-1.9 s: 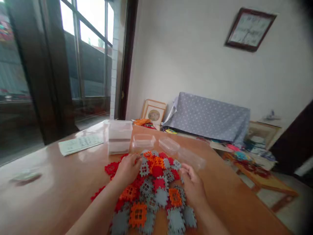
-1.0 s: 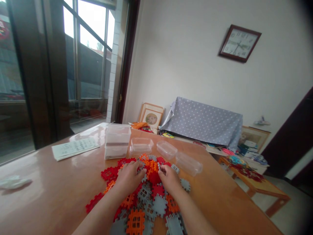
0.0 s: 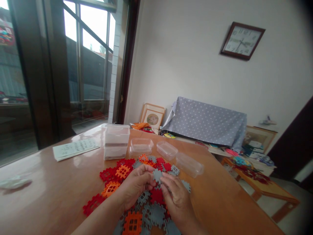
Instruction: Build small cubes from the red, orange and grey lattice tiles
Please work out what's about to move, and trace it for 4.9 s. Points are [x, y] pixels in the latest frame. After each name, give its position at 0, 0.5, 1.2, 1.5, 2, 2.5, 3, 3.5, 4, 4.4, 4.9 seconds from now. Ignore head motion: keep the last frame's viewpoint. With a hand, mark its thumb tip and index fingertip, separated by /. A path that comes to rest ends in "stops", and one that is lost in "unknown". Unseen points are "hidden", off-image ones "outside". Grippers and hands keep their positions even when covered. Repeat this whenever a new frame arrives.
solid grey tile: [157, 176] [162, 180] [189, 180] [187, 185] stops
left hand: [154, 175]/[152, 171] [156, 183]/[155, 176] [154, 173]/[153, 171] [156, 174]/[154, 173] [155, 174]/[153, 173] [172, 212]/[170, 193] outside/[176, 223] [167, 195]/[166, 204] [150, 171]/[151, 173] [135, 162]/[137, 161] [139, 173]/[140, 167]
right hand: [165, 187]/[159, 179] [164, 190]/[165, 172] [190, 183]/[190, 176] [188, 189]/[188, 181] [187, 190]/[188, 179] [180, 201]/[180, 193] [175, 194]/[173, 191] [177, 199]/[176, 189] [175, 208]/[174, 200] [174, 207]/[174, 193] [176, 222]/[178, 213]

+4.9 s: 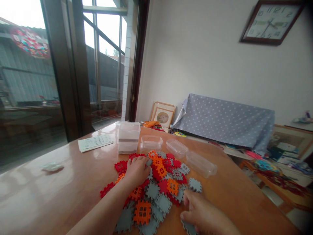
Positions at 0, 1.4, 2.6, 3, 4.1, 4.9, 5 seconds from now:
left hand: [148, 167]/[150, 162] [152, 169]/[150, 165] [152, 176]/[153, 161] [148, 169]/[152, 157] [147, 164]/[146, 159] [150, 176]/[154, 164] [151, 175]/[154, 168]
right hand: [184, 218]/[186, 209] [182, 206]/[185, 206] [185, 208]/[182, 201] [188, 209]/[190, 205] [182, 193]/[182, 194] [180, 193]/[178, 189] [179, 193]/[178, 191]

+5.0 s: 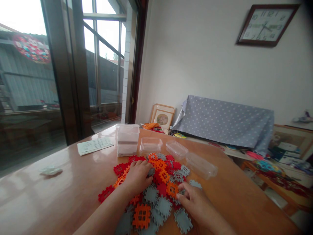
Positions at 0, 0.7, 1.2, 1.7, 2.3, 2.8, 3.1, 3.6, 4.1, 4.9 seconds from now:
solid grey tile: [151, 172] [161, 166] [171, 178] [172, 177] [197, 176] [196, 185] stops
solid grey tile: hidden hidden hidden hidden hidden hidden hidden hidden [181, 194] [172, 183]
left hand: [151, 178]/[154, 170] [160, 167]/[158, 165] [170, 181]/[164, 178] [168, 175]/[164, 180] [167, 173]/[165, 177] [168, 174]/[165, 178] [167, 174]/[165, 177] [165, 173]/[163, 176] [167, 180]/[166, 183] [171, 184]/[170, 184]
right hand: [179, 196]/[178, 193] [176, 188]/[174, 179] [172, 190]/[177, 174] [175, 189]/[177, 173] [199, 182]/[201, 176] [199, 190]/[199, 185] [199, 191]/[199, 185] [186, 199]/[186, 190] [177, 204]/[179, 194] [180, 179]/[176, 188]

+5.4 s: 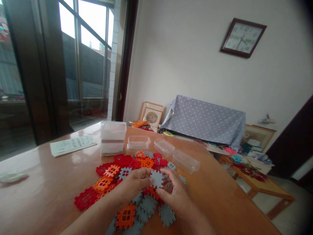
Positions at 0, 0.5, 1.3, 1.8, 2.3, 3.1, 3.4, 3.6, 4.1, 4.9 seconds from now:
solid grey tile: [156, 179] [183, 174] [181, 180] [182, 180] [182, 180] [182, 180] [182, 180] [182, 180] hidden hidden
solid grey tile: hidden [150, 204] [150, 204] [151, 202] [150, 200] [151, 175] [154, 181] [156, 183] [183, 176] [181, 179]
left hand: [156, 180]/[158, 176] [155, 175]/[155, 174] [154, 175]/[153, 175] [155, 222]/[160, 195] [148, 213]/[155, 200] [148, 166]/[154, 172] [152, 171]/[159, 177] [153, 173]/[159, 180] [153, 171]/[156, 175] [150, 169]/[153, 173]
right hand: [160, 190]/[160, 172] [185, 179]/[186, 170] [184, 184]/[185, 174] [168, 230]/[170, 208] [164, 215]/[163, 198] [161, 189]/[158, 176] [158, 194]/[159, 172] [160, 193]/[159, 175] [185, 180]/[186, 172] [177, 194]/[177, 192]

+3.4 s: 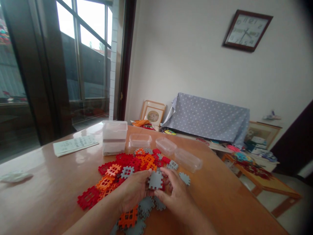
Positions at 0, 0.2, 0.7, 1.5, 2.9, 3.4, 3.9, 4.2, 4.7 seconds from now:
solid grey tile: [156, 180] [158, 182] [185, 175] [184, 178] stops
grey window lattice tile: [175, 188] [175, 188] [175, 188] [174, 188] [161, 198] [159, 211] [158, 222] stops
left hand: [153, 170]/[160, 176] [155, 172]/[161, 179] [154, 170]/[157, 174] [152, 168]/[155, 172] [160, 179]/[159, 181] [150, 167]/[149, 171] [137, 155]/[138, 160] [133, 157]/[133, 158] [129, 167]/[132, 165]
right hand: [160, 193]/[160, 171] [162, 192]/[161, 174] [187, 178]/[188, 171] [179, 192]/[179, 191] [166, 178]/[166, 182] [161, 215]/[161, 210] [157, 225]/[155, 211] [158, 200]/[158, 196] [159, 194]/[157, 183]

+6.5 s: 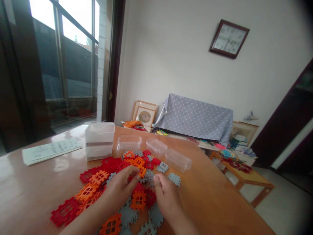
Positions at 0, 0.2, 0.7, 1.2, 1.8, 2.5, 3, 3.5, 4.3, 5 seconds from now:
grey window lattice tile: [151, 178] [148, 179] [147, 179] [146, 177] [146, 178] [138, 173] [133, 168] [133, 169] [134, 171] [128, 175]
solid red tile: hidden hidden hidden hidden hidden [157, 182] [159, 178] [150, 186] [149, 183] [150, 184]
left hand: [141, 176]/[141, 177] [145, 178]/[146, 177] [143, 177]/[143, 183] [142, 176]/[142, 181] [142, 177]/[142, 180] [135, 172]/[135, 172] [131, 168]/[131, 166] [131, 167]/[132, 166] [132, 170]/[133, 168] [129, 170]/[130, 166]
right hand: [156, 176]/[154, 187] [156, 176]/[153, 188] [154, 177]/[150, 183] [152, 181]/[150, 186] [151, 181]/[151, 189] [160, 179]/[157, 180] [158, 188]/[154, 180] [152, 191]/[147, 182] [154, 183]/[150, 181] [153, 226]/[160, 208]

